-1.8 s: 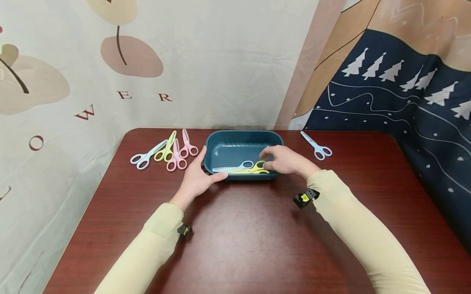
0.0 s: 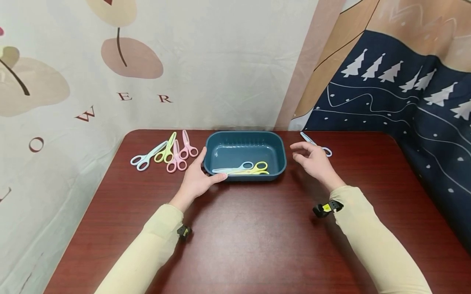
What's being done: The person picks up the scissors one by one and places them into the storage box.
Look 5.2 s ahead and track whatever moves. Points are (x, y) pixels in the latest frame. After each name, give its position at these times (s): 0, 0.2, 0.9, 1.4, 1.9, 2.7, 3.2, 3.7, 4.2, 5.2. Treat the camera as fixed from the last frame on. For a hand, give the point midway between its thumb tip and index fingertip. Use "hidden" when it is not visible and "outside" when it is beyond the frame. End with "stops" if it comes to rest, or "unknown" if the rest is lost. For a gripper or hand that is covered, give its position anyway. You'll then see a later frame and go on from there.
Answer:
right hand: (287, 151) (291, 151) (303, 150) (309, 149) (313, 149) (316, 150) (315, 151) (315, 151) (315, 153) (323, 152)

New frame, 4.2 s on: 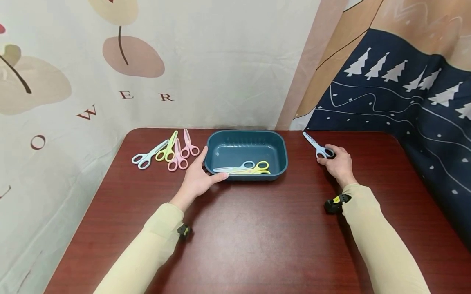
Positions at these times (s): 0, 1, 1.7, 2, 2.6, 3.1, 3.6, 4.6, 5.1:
light blue scissors: (318, 147) (320, 149) (319, 149) (318, 148) (318, 147) (317, 145) (315, 142) (308, 141) (302, 141)
right hand: (317, 153) (325, 151) (322, 150) (321, 149) (322, 148) (321, 146) (320, 144) (312, 142) (306, 141)

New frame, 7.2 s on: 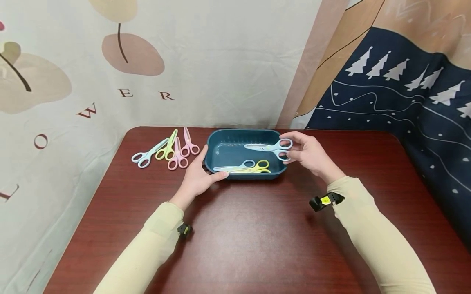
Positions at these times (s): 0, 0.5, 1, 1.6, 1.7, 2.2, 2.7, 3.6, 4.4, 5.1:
light blue scissors: (271, 149) (264, 153) (260, 158) (258, 163) (258, 164) (258, 167) stops
right hand: (277, 146) (269, 149) (265, 154) (262, 157) (262, 158) (263, 162) (262, 162) (275, 149) (272, 155) (272, 158)

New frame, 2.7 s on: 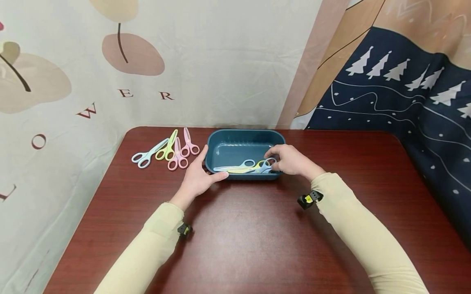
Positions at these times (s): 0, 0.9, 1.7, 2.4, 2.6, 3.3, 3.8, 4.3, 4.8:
left hand: (210, 159) (210, 159) (210, 160) (210, 159) (210, 159) (209, 159) (208, 158) (191, 155) (165, 152)
right hand: (263, 163) (276, 150) (273, 155) stops

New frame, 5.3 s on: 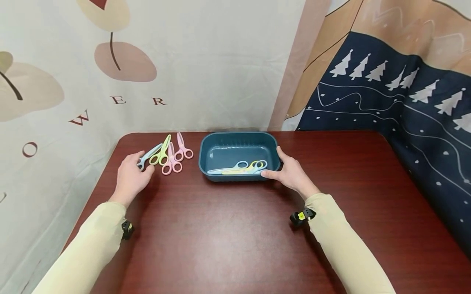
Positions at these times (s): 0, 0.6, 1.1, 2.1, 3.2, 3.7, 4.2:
light blue scissors: (144, 158) (143, 159) (143, 160) (143, 159) (138, 158) (133, 154) (133, 147)
left hand: (139, 158) (132, 160) (127, 162) (127, 164) (122, 160) (117, 154) (117, 146)

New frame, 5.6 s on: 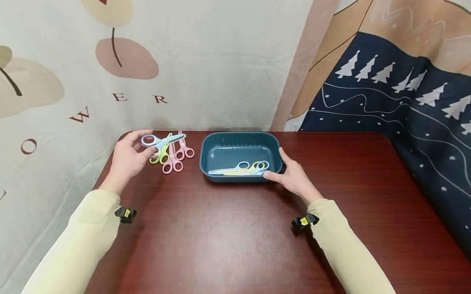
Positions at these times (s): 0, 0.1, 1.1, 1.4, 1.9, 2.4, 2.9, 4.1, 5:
light blue scissors: (162, 142) (164, 142) (182, 142) (188, 141) (198, 143) (209, 148) (215, 150) (228, 152) (230, 157)
left hand: (145, 140) (147, 141) (167, 140) (172, 139) (183, 141) (195, 146) (200, 147) (214, 148) (216, 154)

